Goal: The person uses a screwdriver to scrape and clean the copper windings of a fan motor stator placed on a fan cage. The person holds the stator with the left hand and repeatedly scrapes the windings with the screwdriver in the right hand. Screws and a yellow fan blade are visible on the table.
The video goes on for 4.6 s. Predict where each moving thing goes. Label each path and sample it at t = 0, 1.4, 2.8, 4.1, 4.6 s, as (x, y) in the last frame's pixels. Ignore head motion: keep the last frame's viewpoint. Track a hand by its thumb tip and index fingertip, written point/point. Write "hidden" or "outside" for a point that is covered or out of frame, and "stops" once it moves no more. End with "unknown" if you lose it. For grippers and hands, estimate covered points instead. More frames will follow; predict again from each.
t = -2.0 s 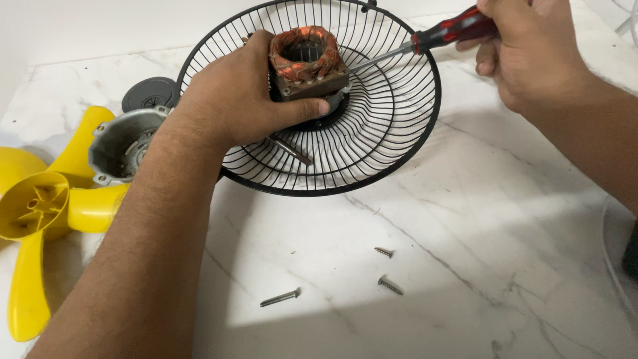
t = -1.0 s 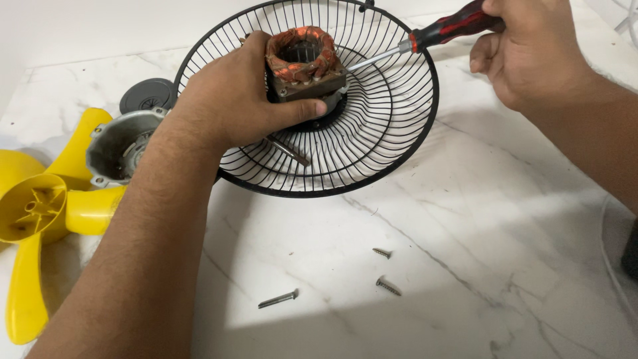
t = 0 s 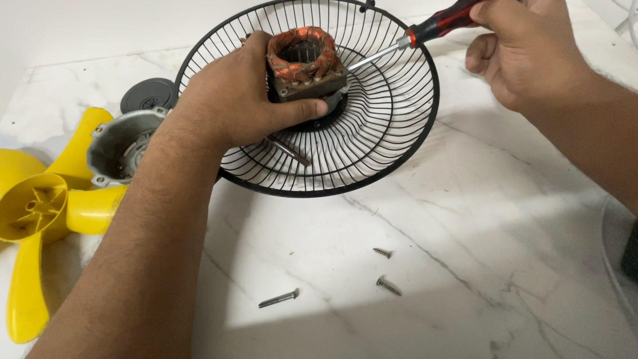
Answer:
right hand: (480, 9)/(476, 1) outside/(469, 1) outside/(450, 8) (457, 8)/outside (456, 26)/(451, 26)

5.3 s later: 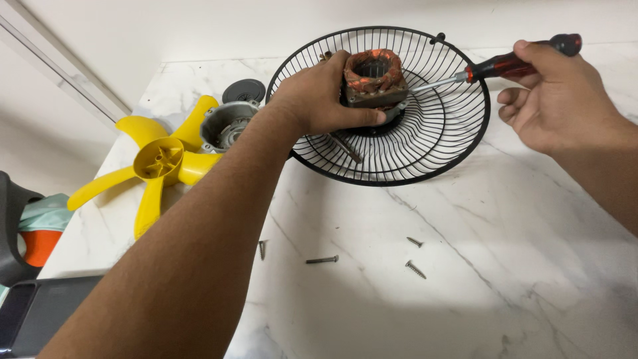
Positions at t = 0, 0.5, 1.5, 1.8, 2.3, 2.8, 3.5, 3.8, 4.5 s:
left hand: (381, 126)/(351, 63) (381, 127)/(347, 64) (382, 127)/(346, 66) (381, 126)/(345, 64) (383, 121)/(354, 59) (383, 124)/(352, 72) (385, 126)/(352, 73) (386, 125)/(352, 79) (386, 127)/(352, 70)
right hand: (522, 45)/(522, 60) (532, 44)/(522, 59) (530, 46)/(519, 62) (529, 54)/(523, 60) (535, 51)/(524, 58) (527, 56)/(520, 56) (534, 53)/(524, 63) (528, 56)/(516, 67) (525, 62)/(517, 64)

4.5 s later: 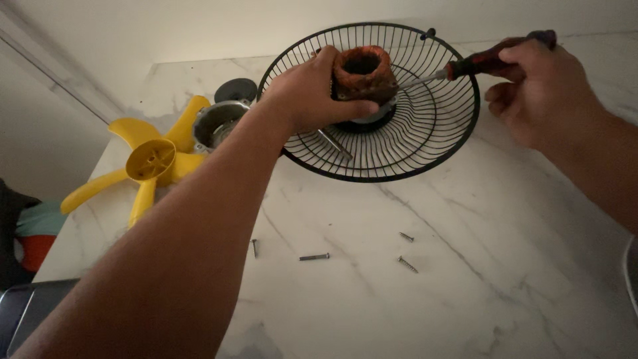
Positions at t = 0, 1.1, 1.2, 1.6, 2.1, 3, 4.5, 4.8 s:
red and black screwdriver: (474, 64) (472, 60) (471, 60) (472, 59) (469, 60) (466, 58) (477, 51) (477, 50)
left hand: (375, 118)/(338, 60) (375, 115)/(336, 64) (375, 113)/(337, 68) (375, 112)/(338, 67) (374, 113)/(335, 69) (374, 113)/(334, 65) (371, 103)/(341, 51) (372, 105)/(339, 47)
right hand: (510, 49)/(502, 51) (503, 43)/(499, 49) (503, 46)/(501, 45) (502, 46)/(497, 49) (501, 44)/(496, 49) (500, 46)/(492, 56) (511, 29)/(503, 45) (515, 38)/(505, 42)

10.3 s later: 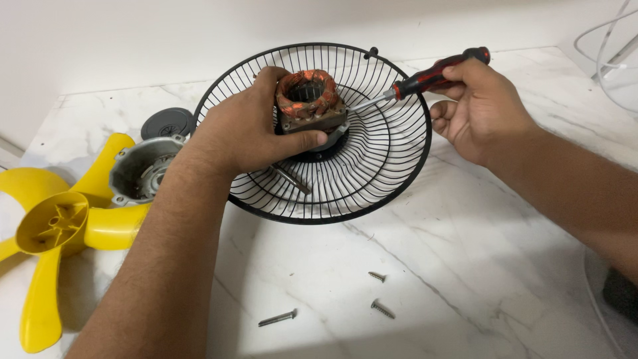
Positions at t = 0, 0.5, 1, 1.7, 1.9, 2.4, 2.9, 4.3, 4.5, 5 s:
right hand: (449, 68)/(445, 75) (453, 56)/(440, 85) (457, 70)/(438, 72) (455, 79)/(438, 72) (446, 64)/(430, 84) (448, 68)/(438, 67) (459, 65)/(438, 78) (463, 57)/(453, 76) (453, 57)/(446, 76) (455, 56)/(435, 86)

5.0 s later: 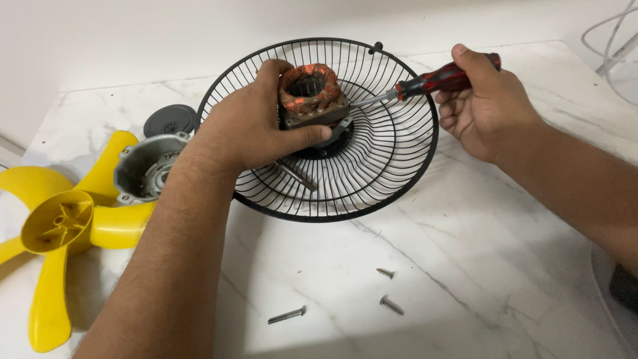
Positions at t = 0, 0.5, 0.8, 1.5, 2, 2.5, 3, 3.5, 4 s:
right hand: (458, 50)/(439, 81) (460, 48)/(452, 75) (469, 55)/(450, 66) (458, 52)/(448, 79) (457, 54)/(445, 84) (458, 49)/(444, 83) (467, 46)/(441, 78) (463, 46)/(438, 75) (464, 52)/(441, 71)

